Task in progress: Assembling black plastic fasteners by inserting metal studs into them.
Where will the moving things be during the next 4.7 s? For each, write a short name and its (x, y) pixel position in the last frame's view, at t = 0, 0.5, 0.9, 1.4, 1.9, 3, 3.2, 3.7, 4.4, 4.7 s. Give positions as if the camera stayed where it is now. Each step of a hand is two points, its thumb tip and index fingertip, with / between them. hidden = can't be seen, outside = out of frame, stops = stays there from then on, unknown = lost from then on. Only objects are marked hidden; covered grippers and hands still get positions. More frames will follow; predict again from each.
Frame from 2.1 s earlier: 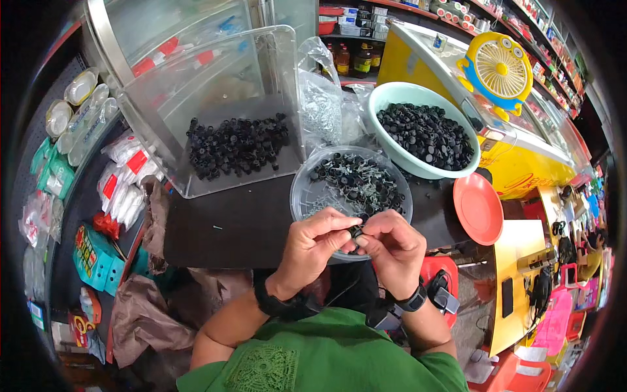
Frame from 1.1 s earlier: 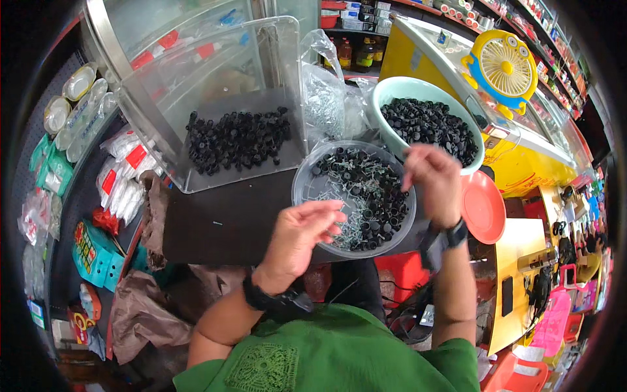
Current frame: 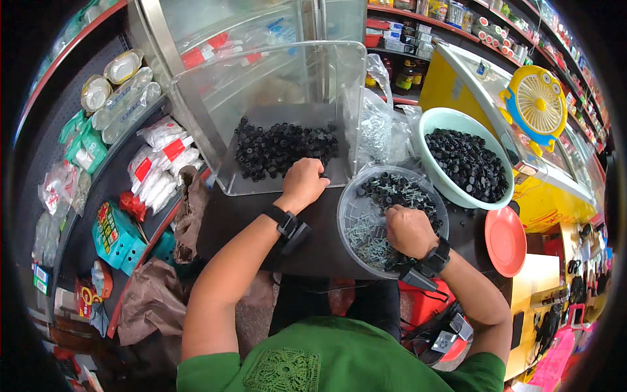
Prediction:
small black plastic insert: hidden (348, 195) (380, 249) (381, 251) (381, 249) (416, 244) (436, 238) (435, 239) (402, 230) (401, 217)
metal stud: hidden (399, 221) (388, 246) hidden hidden hidden hidden hidden hidden hidden
left hand: (324, 180)/(319, 171) (345, 200)/(349, 193) (377, 256)/(381, 245) (377, 255)/(380, 247) (376, 254)/(380, 244) (393, 249)/(395, 240) (381, 211)/(381, 199) (381, 208)/(384, 203) (383, 212)/(387, 205) (380, 208)/(386, 199)
right hand: (395, 229)/(393, 223) (402, 230)/(401, 221) (392, 246)/(394, 242) (393, 249)/(392, 245) (395, 249)/(394, 245) (417, 249)/(418, 241) (442, 240)/(441, 233) (437, 243)/(437, 235) (408, 231)/(406, 224) (408, 222)/(406, 215)

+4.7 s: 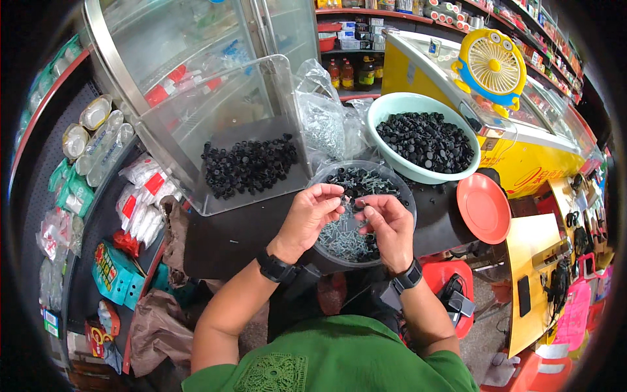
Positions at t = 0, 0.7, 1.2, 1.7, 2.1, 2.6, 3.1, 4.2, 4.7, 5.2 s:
small black plastic insert: (360, 205) (357, 205) (369, 219) (373, 230) (365, 231) hidden hidden hidden hidden hidden
black plastic fastener cap: (343, 197) (345, 198) (350, 211) (353, 223) (352, 226) (355, 229) (359, 229) stops
left hand: (338, 201)/(343, 192) (340, 204)/(346, 193) (343, 215)/(349, 203) (346, 230)/(354, 214) (342, 230)/(352, 215) (344, 230)/(355, 217) (348, 229)/(359, 218) stops
right hand: (367, 209)/(364, 202) (362, 206)/(359, 203) (373, 224)/(368, 208) (379, 236)/(375, 221) (366, 240)/(367, 227) (366, 239)/(368, 225) (371, 237)/(371, 225) (372, 236)/(374, 229) stops

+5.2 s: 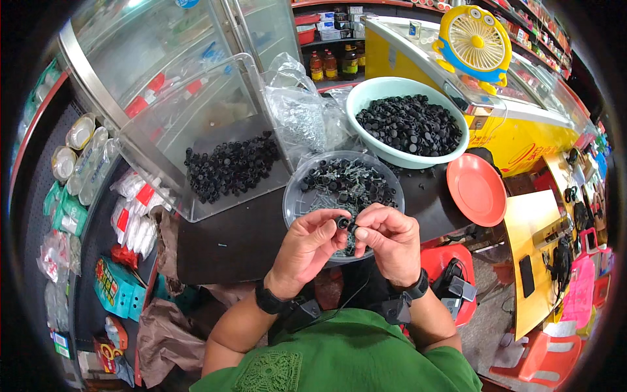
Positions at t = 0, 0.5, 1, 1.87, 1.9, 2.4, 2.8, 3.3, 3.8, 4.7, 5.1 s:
left hand: (329, 224)/(345, 213) (338, 229)/(350, 216) (343, 233)/(354, 219) (340, 230)/(347, 216) (339, 230)/(346, 216) (330, 216)/(338, 209) (329, 210)/(339, 207) (276, 210)/(285, 204) (251, 196)/(255, 193) (284, 187)/(293, 183) (246, 182)/(245, 176)
right hand: (359, 232)/(360, 224) (358, 235)/(358, 228) (359, 240)/(365, 237) (351, 227)/(353, 222) (350, 227)/(352, 222) (344, 221)/(345, 214) (345, 218)/(342, 204) (377, 173)/(375, 165) (352, 209)/(351, 205) (369, 214)/(360, 207) (366, 215)/(370, 214)

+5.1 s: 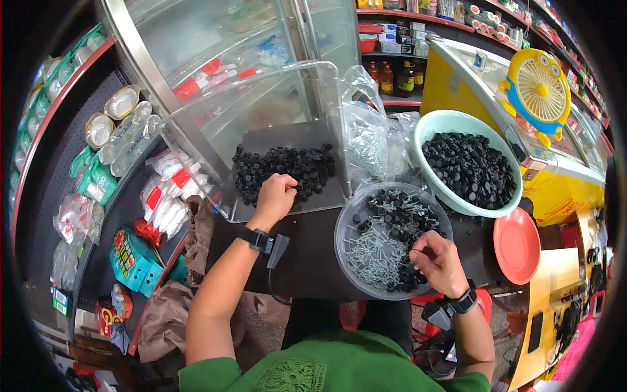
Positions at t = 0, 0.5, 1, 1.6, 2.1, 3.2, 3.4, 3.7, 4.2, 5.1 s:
small black plastic insert: hidden hidden hidden hidden (363, 254) (376, 268) (376, 266) (376, 266) (389, 256) (412, 243)
metal stud: (409, 255) (407, 252) (407, 255) (386, 246) (372, 255) hidden hidden hidden hidden hidden
left hand: (294, 192)/(295, 185) (319, 191)/(317, 182) (314, 193)/(314, 187) (307, 193)/(305, 189) (362, 264)/(365, 249) (374, 273)/(382, 263) (375, 272)/(381, 261) (376, 273)/(382, 262) (384, 260)/(396, 261) (360, 220)/(360, 215)
right hand: (414, 255)/(418, 255) (412, 256)/(415, 253) (412, 259)/(415, 255) (392, 253)/(395, 248) (379, 257)/(381, 255) (384, 265)/(389, 263) (385, 266)/(389, 263) (381, 271)/(386, 265) (391, 265)/(394, 253) (415, 247)/(415, 237)

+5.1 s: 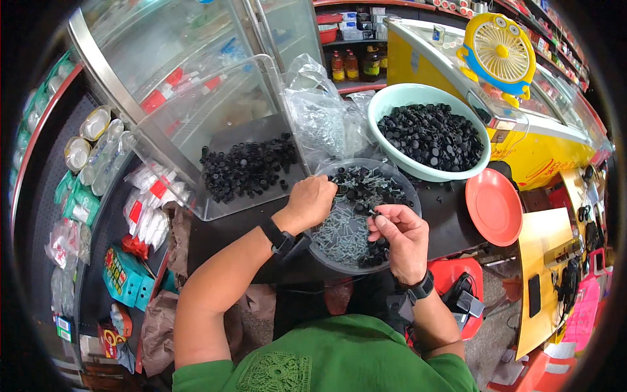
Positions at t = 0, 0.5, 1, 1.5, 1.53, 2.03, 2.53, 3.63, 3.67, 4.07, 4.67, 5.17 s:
small black plastic insert: (374, 215) (360, 228) (362, 242) (347, 253) (347, 253) (350, 250) hidden hidden hidden hidden hidden hidden
black plastic fastener cap: hidden (345, 222) (339, 240) (331, 246) (331, 246) (339, 244) (350, 244) (354, 244) (354, 244) (348, 241) (344, 240) (358, 221)
left hand: (326, 201)/(326, 197) (341, 230)/(342, 222) (336, 247)/(339, 229) (322, 252)/(335, 236) (322, 251)/(335, 235) (329, 249)/(341, 229) (340, 249)/(349, 230) (346, 251)/(354, 233) (345, 250)/(354, 233) (345, 246)/(350, 231) (341, 244)/(349, 232) (341, 231)/(352, 221)
right hand: (378, 219)/(377, 209) (365, 231)/(359, 222) (370, 245)/(358, 234) (350, 259)/(353, 245) (349, 260)/(352, 246) (355, 256)/(354, 245) (359, 253)/(359, 242) (361, 252)/(364, 245) (362, 252)/(365, 245) (355, 249)/(358, 244) (348, 243)/(353, 240) (361, 224)/(359, 213)

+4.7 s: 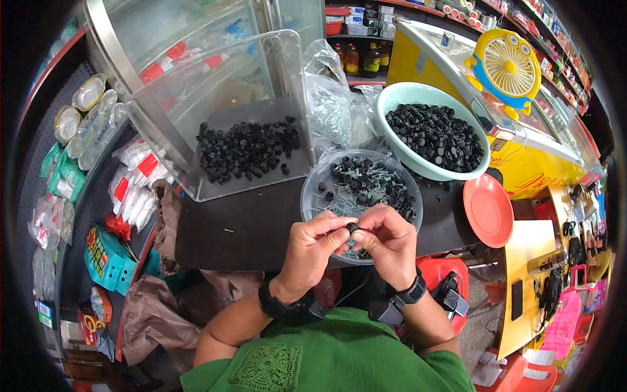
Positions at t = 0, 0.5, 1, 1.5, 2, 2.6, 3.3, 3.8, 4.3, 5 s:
black plastic fastener cap: (352, 228) (366, 210) hidden hidden hidden hidden hidden hidden hidden hidden
small black plastic piece: hidden hidden hidden hidden (278, 185) (277, 190) (276, 197) stops
small black plastic insert: hidden hidden hidden hidden hidden (278, 185) (299, 204) (320, 224) (336, 217) (341, 213)
left hand: (348, 233)/(356, 222) (349, 219)/(359, 211) (258, 173)/(260, 166) (278, 173)/(279, 164) (282, 172)/(283, 169) (283, 202)/(276, 190) (296, 223)/(299, 217) (318, 228)/(324, 217) (330, 218)/(335, 210) (337, 214)/(341, 202)
right hand: (356, 232)/(362, 229) (369, 214)/(367, 203) (430, 159)/(434, 145) (394, 223)/(396, 212) (382, 230)/(384, 221) (378, 233)/(381, 225) (350, 196)/(349, 194) (355, 193)/(350, 182) (363, 196)/(353, 180) (363, 204)/(353, 188)

